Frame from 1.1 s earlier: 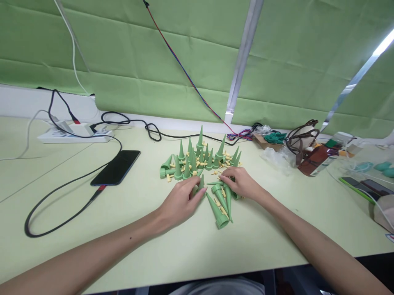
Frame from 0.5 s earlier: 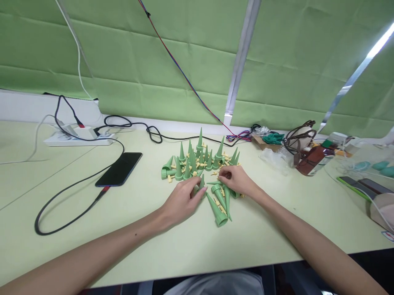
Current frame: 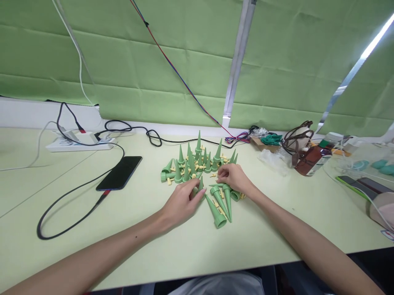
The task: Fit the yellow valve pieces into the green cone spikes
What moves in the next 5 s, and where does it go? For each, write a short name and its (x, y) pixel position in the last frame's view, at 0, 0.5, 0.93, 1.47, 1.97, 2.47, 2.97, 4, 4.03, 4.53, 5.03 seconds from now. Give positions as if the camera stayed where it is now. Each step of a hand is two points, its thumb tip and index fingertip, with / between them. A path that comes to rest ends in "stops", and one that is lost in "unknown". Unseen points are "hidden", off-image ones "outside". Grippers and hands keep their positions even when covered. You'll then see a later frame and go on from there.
left hand: (205, 189)/(197, 196) (205, 189)/(198, 196) (206, 191)/(201, 195) (151, 147)/(149, 151) (138, 165)/(131, 163) unknown
right hand: (218, 181)/(219, 179) (220, 178)/(218, 177) (216, 177)/(215, 180) (217, 176)/(214, 179) (216, 178)/(214, 182) (216, 180)/(213, 184) (216, 181)/(213, 186) stops

